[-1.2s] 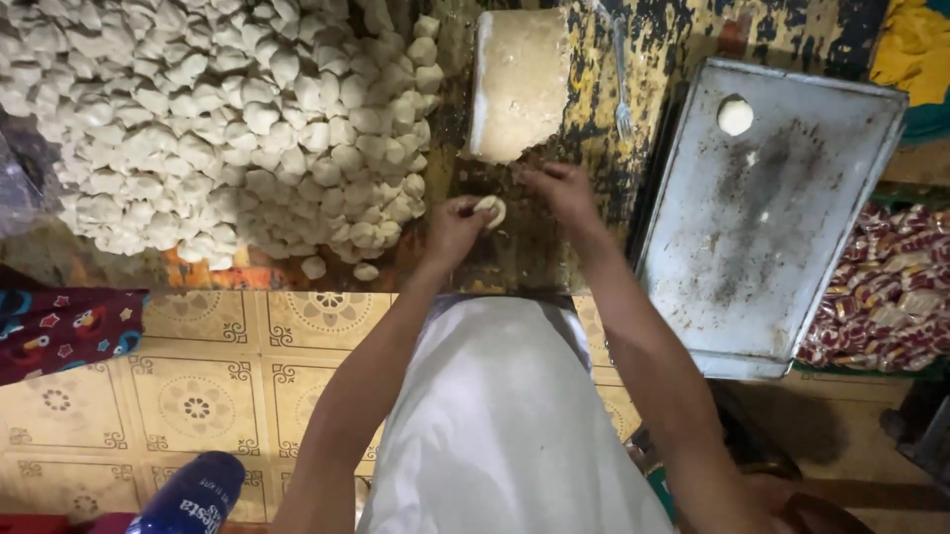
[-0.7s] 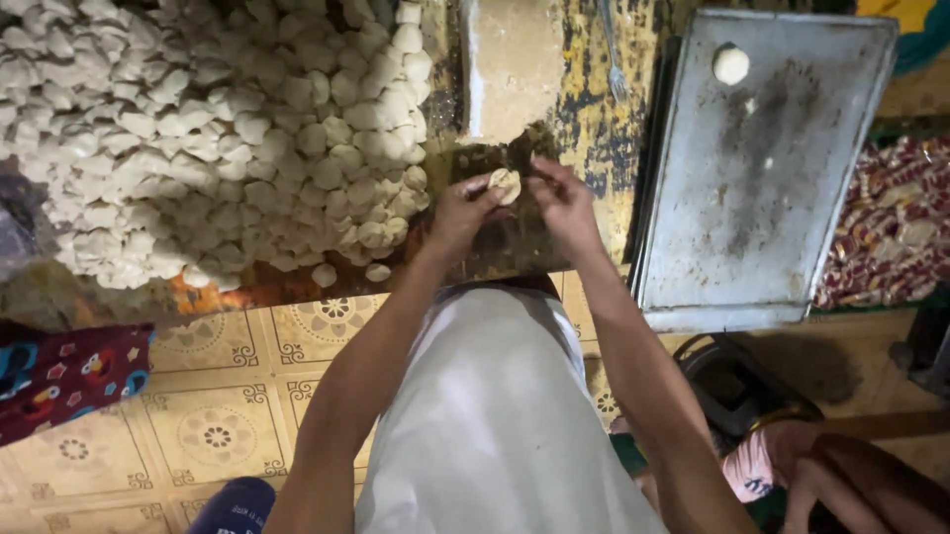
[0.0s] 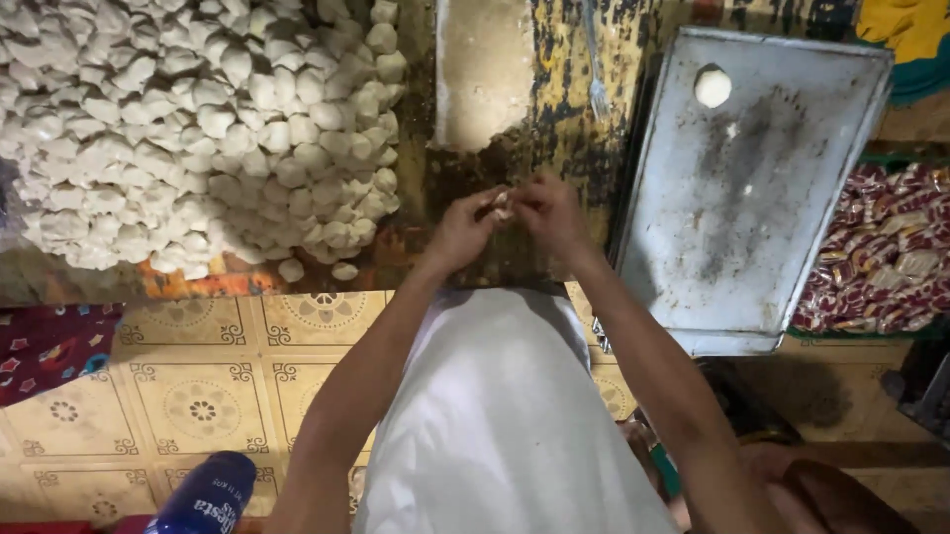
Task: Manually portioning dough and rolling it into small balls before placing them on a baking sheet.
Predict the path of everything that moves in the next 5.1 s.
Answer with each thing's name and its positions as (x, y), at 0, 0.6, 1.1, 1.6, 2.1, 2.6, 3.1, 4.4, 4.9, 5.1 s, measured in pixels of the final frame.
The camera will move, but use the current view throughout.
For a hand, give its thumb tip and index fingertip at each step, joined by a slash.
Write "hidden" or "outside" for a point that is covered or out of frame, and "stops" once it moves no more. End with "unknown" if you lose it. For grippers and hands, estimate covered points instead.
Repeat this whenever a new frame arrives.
small white dough ball: (500, 205) (511, 215) (584, 184) (713, 113) (707, 124) stops
small white dough ball: hidden hidden hidden hidden (409, 196) (443, 264) (447, 218) (512, 232) (505, 232) (505, 242)
left hand: (502, 214)/(507, 196) (509, 251)/(517, 217) (483, 221)/(495, 199) (455, 240)/(465, 224) (418, 201)/(406, 195) (452, 267)/(448, 255) (443, 227)/(449, 216) (507, 233)/(512, 232) (499, 254)/(505, 219) (487, 218)/(492, 197)
right hand: (514, 212)/(510, 201) (513, 230)/(514, 220) (589, 197)/(595, 187) (702, 148)/(711, 123) (514, 172)/(518, 163) (486, 145)/(494, 144) (488, 195)/(491, 191) (524, 241)/(520, 234) (509, 238)/(513, 229) (516, 241)/(520, 230)

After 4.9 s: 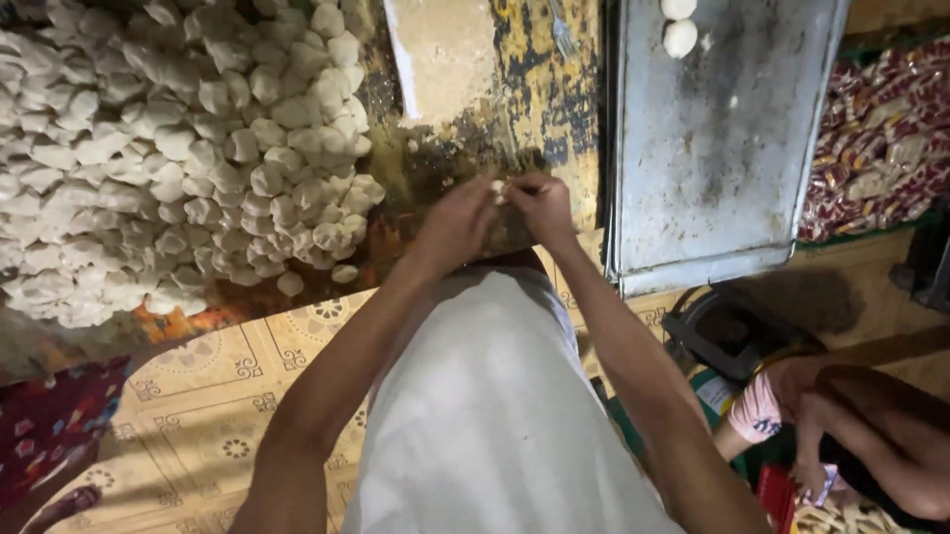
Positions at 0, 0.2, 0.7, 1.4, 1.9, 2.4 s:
small white dough ball: (497, 191) (498, 203) outside (698, 12) stops
small white dough ball: hidden hidden hidden (334, 223) (444, 193) (460, 170)
left hand: (495, 213)/(495, 175) (476, 177)/(477, 153) (479, 214)/(480, 198) (355, 219)/(336, 208) (450, 193)/(439, 184) (463, 175)/(466, 165)
right hand: (502, 198)/(504, 189) (510, 200)/(511, 187) (692, 28)/(717, 1) (471, 111)/(481, 85) (472, 113)/(477, 111) (480, 174)/(472, 147)

